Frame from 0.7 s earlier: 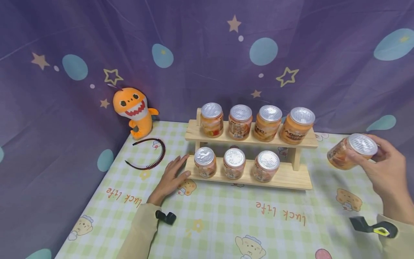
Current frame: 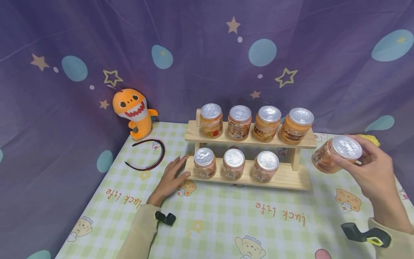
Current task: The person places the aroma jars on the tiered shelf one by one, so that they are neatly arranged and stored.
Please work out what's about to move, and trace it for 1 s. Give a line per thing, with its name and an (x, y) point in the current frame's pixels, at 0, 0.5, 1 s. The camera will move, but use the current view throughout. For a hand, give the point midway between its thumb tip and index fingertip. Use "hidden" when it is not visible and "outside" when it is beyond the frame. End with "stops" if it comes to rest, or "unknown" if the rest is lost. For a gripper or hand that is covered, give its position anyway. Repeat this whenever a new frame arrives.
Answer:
orange aroma jar with silver lid: (336, 155) (308, 163) (297, 170)
right hand: (333, 147) (303, 156) (292, 164)

